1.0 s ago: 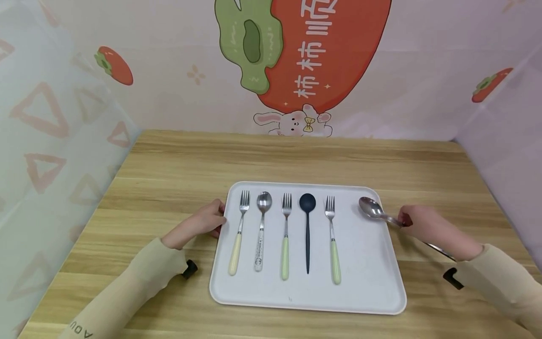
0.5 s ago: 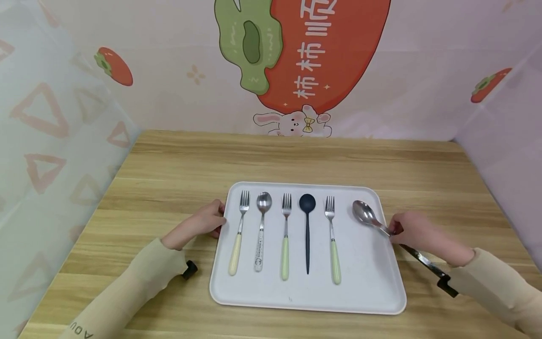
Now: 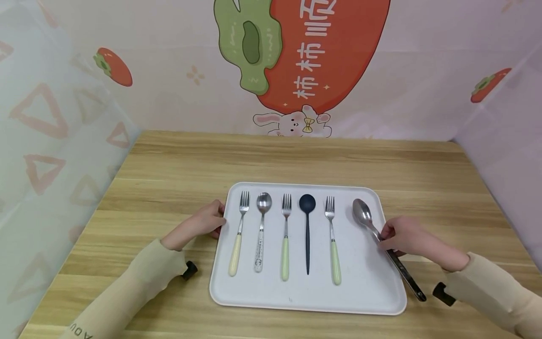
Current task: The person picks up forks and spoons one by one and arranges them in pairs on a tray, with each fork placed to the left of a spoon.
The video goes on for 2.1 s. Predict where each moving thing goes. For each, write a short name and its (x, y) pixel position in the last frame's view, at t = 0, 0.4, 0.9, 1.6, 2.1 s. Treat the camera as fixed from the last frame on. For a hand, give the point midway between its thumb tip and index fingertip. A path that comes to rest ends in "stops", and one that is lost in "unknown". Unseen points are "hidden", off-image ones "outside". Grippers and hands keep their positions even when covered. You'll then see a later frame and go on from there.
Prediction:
large metal spoon: (384, 244) (376, 246) (366, 247) stops
right hand: (379, 247) (371, 248) (362, 248) stops

